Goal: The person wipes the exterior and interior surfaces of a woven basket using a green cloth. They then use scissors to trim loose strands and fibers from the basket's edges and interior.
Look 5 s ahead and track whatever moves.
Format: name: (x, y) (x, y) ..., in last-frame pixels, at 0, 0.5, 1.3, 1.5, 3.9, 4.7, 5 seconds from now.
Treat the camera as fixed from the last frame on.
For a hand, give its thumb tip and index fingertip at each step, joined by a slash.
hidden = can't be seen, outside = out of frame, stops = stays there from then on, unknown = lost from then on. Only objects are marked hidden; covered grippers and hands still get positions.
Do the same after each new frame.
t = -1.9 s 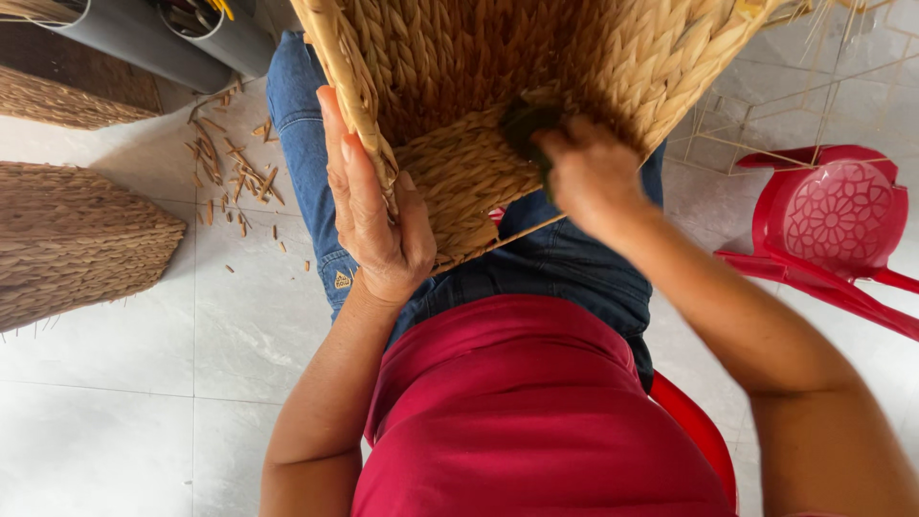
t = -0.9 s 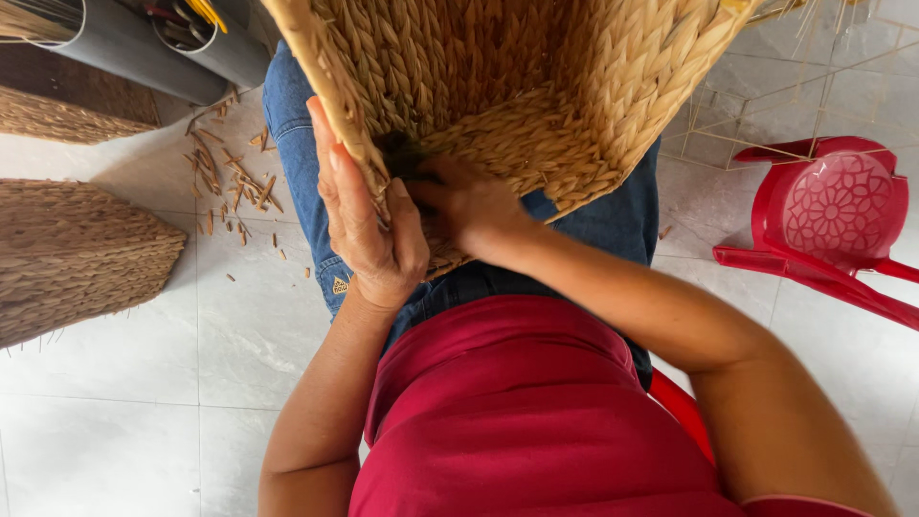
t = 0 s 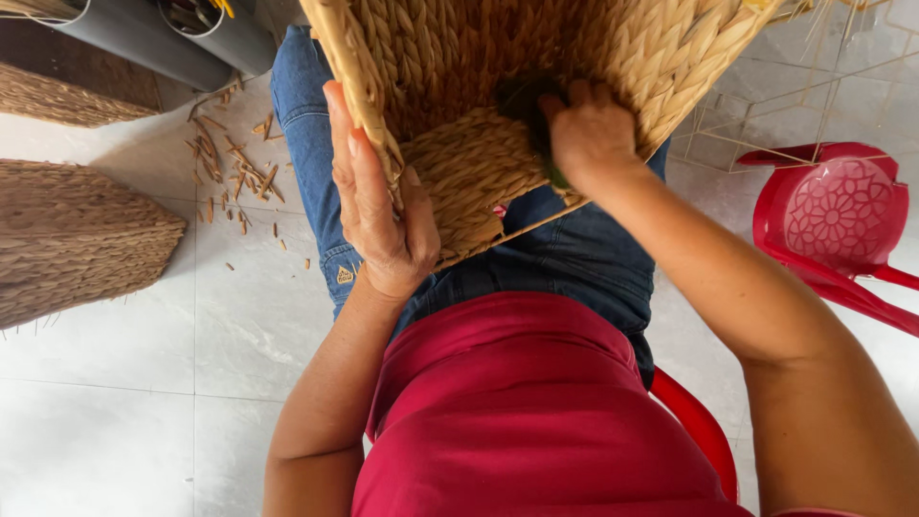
woven rectangular basket: (510, 60) (506, 66) (495, 58) (508, 48) (477, 81) (472, 103) (479, 103)
green cloth: (531, 108) (428, 158) (524, 134) (475, 136) (452, 198) stops
metal scissors: hidden hidden hidden hidden (882, 218) (569, 184) (564, 181)
left hand: (389, 170)/(353, 129) (384, 173)/(346, 128) (371, 167)/(323, 123) (372, 162)/(327, 108) (360, 187)/(272, 148) (384, 185)/(351, 137) (386, 192)/(344, 134)
right hand: (549, 137)/(527, 110) (474, 199)/(448, 174) (532, 172)/(525, 142) (480, 198)/(456, 161) (755, 269)/(782, 180) (566, 228)/(589, 169) (552, 212)/(577, 159)

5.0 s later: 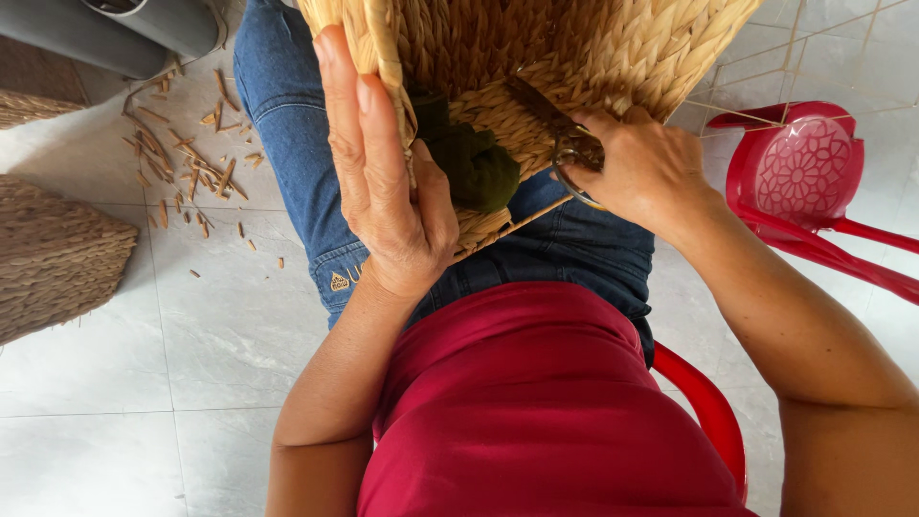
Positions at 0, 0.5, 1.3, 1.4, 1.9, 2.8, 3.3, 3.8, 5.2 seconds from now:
woven rectangular basket: (510, 40) (509, 42) (511, 43) (510, 42) (512, 50) (509, 57) (507, 58) (509, 56) outside
metal scissors: (569, 136) (565, 134) (565, 142) (563, 173) (644, 169) (625, 145) (625, 141) (627, 141) hidden
left hand: (396, 154)/(364, 79) (394, 157)/(361, 88) (392, 154)/(359, 91) (392, 156)/(357, 88) (397, 155)/(355, 95) (397, 159)/(356, 107) (394, 161)/(356, 102) (395, 152)/(358, 102) (360, 142)/(248, 60)
right hand: (559, 171)/(580, 112) (561, 161)/(576, 114) (567, 172)/(573, 132) (574, 198)/(577, 155) (642, 230)/(663, 167) (624, 202)/(634, 140) (630, 195)/(637, 134) (656, 187)/(638, 133) outside

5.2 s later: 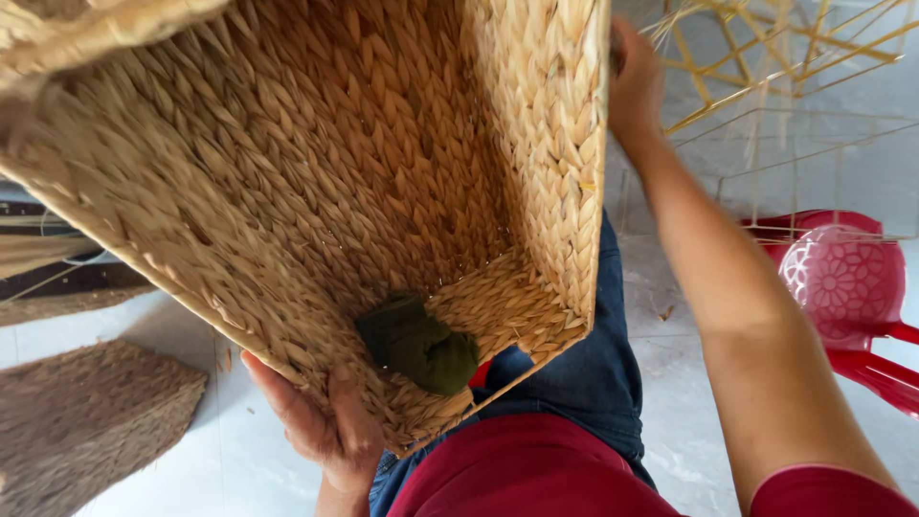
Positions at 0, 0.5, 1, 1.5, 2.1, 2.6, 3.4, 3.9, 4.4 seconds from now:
woven rectangular basket: (381, 165) (364, 172) (379, 168) (405, 210) (419, 260) (389, 390) (425, 290) (434, 258) (437, 277)
green cloth: (419, 346) (419, 346) (419, 346) (417, 337) (454, 336) (458, 326) (451, 332) (354, 296) (491, 256)
left hand: (335, 373)/(244, 353) (337, 374)/(247, 348) (335, 358)/(251, 336) (336, 345)/(271, 312) (260, 357)/(204, 322) (235, 369)/(297, 335) (255, 374)/(182, 357) (284, 368)/(242, 349) (291, 373)/(254, 352)

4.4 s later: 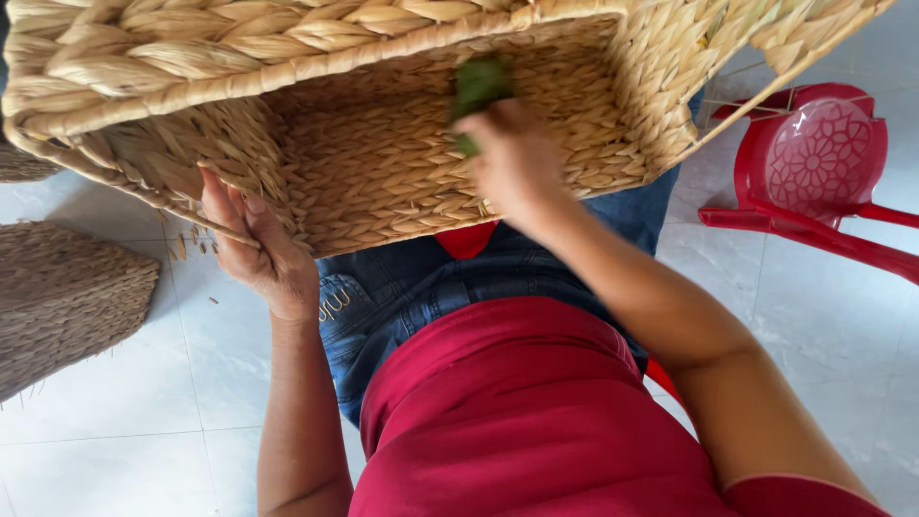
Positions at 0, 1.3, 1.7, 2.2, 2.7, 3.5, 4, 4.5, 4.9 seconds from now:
woven rectangular basket: (424, 93) (427, 89) (429, 87) (424, 85) (424, 67) (369, 118) (364, 168) (418, 140) (425, 99)
green cloth: (482, 95) (475, 93) (436, 126) (551, 116) (297, 161) (423, 136) stops
left hand: (250, 204)/(200, 171) (258, 209)/(208, 177) (259, 198)/(212, 167) (259, 203)/(212, 172) (248, 203)/(195, 173) (221, 268)/(165, 249) (211, 297)/(155, 279) (210, 294)/(137, 283) (223, 252)/(162, 236)
right hand: (481, 157)/(463, 131) (520, 123)/(501, 89) (434, 199)/(413, 170) (578, 167)/(559, 129) (337, 223)/(296, 186) outside unknown

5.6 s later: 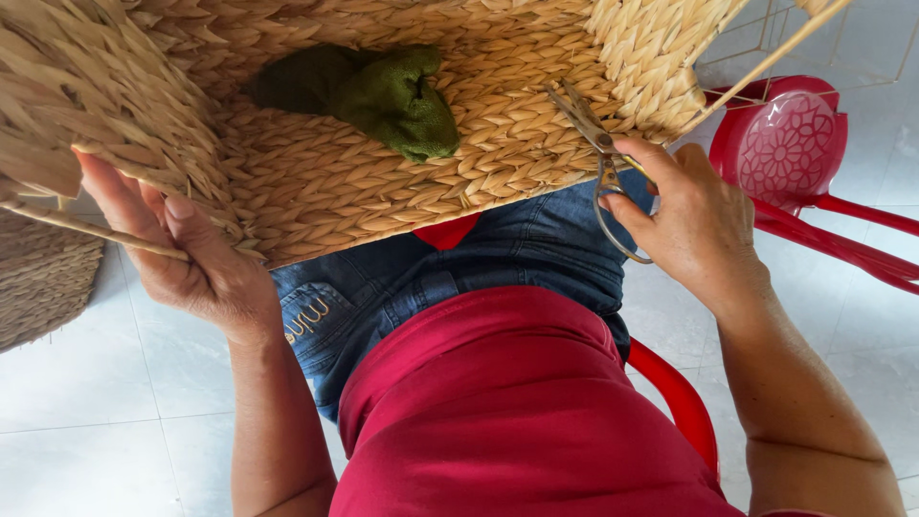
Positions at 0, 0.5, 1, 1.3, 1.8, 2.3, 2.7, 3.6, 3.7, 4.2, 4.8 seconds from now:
metal scissors: (605, 149) (599, 148) (629, 144) (588, 151) (603, 150) (564, 163) (564, 160) (565, 164) (557, 159) (545, 169) (553, 169)
left hand: (171, 207)/(92, 178) (165, 212)/(84, 185) (164, 210)/(85, 183) (164, 208)/(81, 180) (170, 211)/(85, 184) (199, 216)/(89, 208) (433, 124)/(439, 108) (453, 116)/(446, 114) (451, 114)/(447, 111) (434, 80)/(436, 81) (381, 200)/(381, 179)
right hand: (606, 202)/(623, 143) (607, 202)/(614, 146) (613, 198)/(626, 143) (593, 215)/(603, 152) (605, 194)/(611, 142) (576, 212)/(577, 155) (575, 211)/(576, 153) (596, 218)/(579, 158) (588, 215)/(570, 156) (572, 214)/(551, 160) (585, 211)/(566, 157)

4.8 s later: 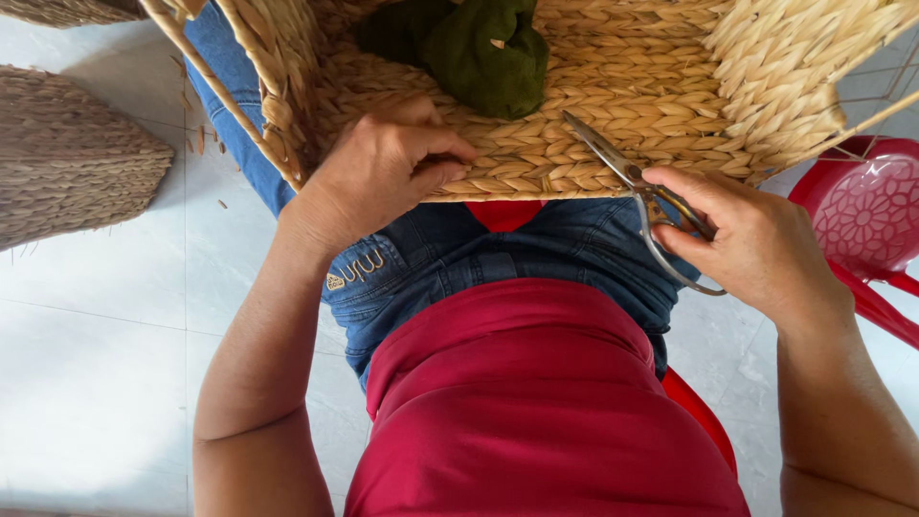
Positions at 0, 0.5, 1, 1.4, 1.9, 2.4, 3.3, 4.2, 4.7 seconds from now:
woven rectangular basket: (524, 36) (521, 44) (521, 44) (521, 44) (521, 44) (516, 40) (519, 45) (501, 60) (507, 55)
metal scissors: (636, 181) (593, 209) (558, 193) (584, 192) (577, 212) (579, 214) (558, 218) (539, 250) (599, 235)
left hand: (460, 172)/(465, 151) (460, 148)/(452, 145) (470, 144)/(452, 143) (415, 105)/(420, 91) (419, 221)/(418, 217) (443, 179)/(475, 171) (442, 185)/(471, 178) (428, 177)/(430, 160) (421, 174)/(427, 160)
right hand: (657, 232)/(654, 172) (628, 261)/(610, 199) (594, 240)/(568, 183) (617, 243)/(592, 186) (617, 258)/(586, 202) (619, 263)/(589, 207) (594, 265)/(574, 210) (578, 304)/(557, 243) (614, 290)/(613, 232)

